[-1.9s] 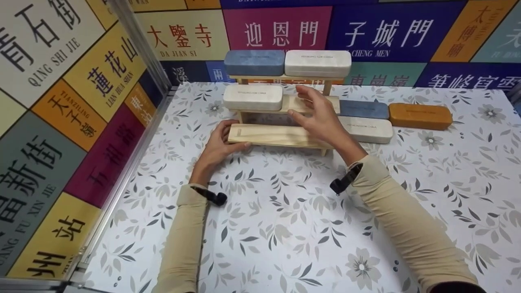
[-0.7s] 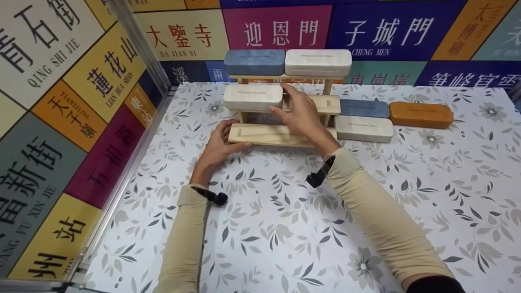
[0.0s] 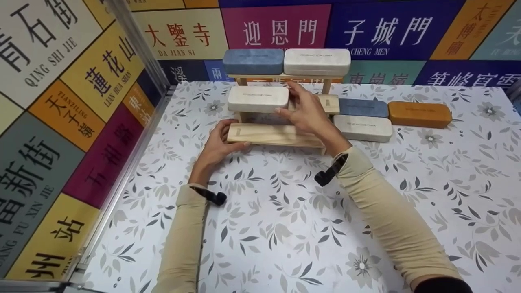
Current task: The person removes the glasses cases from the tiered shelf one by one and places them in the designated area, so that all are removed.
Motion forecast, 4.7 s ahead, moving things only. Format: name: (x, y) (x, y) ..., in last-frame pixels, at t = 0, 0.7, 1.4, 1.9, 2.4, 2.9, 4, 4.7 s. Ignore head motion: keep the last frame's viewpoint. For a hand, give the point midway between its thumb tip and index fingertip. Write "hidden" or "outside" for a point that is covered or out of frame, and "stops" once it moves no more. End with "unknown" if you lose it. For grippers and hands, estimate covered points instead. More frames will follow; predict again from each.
white glasses case: (258, 98) (270, 103) (298, 104) (321, 103) (344, 106) (366, 110) (398, 115) (425, 123)
right hand: (286, 93) (298, 99) (329, 101) (351, 102) (375, 106) (399, 111) (429, 116) (459, 124)

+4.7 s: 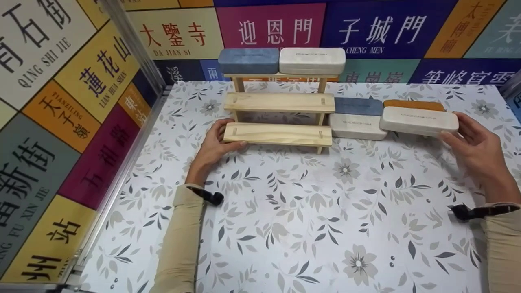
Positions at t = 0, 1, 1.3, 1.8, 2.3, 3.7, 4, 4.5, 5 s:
white glasses case: (419, 121) (423, 132) (422, 131) (421, 131) (421, 131) (430, 132) stops
right hand: (453, 121) (452, 128) (451, 126) (449, 126) (450, 127) (377, 99) (364, 92) (351, 77) (346, 62)

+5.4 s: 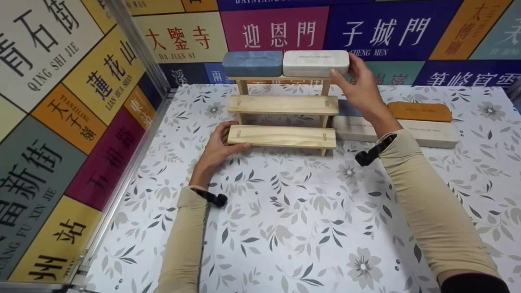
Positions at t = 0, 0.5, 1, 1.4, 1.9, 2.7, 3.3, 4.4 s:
white glasses case: (316, 63) (317, 65) (328, 72) (343, 78) (358, 93) (377, 112) (376, 130) (369, 149)
right hand: (345, 59) (347, 62) (356, 72) (372, 80) (389, 93) (404, 114) (404, 130) (394, 147)

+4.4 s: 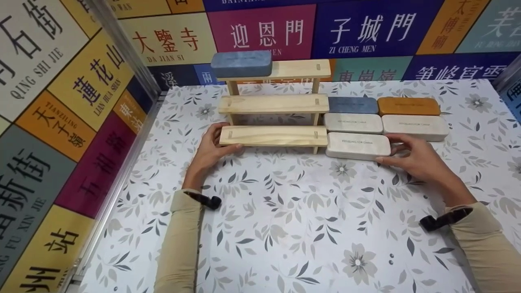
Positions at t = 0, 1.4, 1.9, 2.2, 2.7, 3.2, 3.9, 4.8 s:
right hand: (385, 143) (377, 130) (349, 116) (334, 105) (306, 86) (285, 75) (278, 69) (271, 57)

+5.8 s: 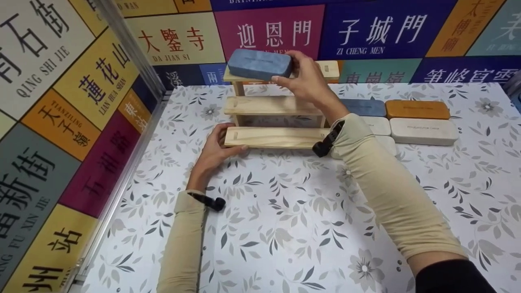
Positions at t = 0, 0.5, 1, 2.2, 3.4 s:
blue glasses case: (260, 65) (285, 64) (337, 68) (399, 107) (439, 145)
right hand: (284, 63) (312, 61) (368, 70) (434, 108) (473, 142)

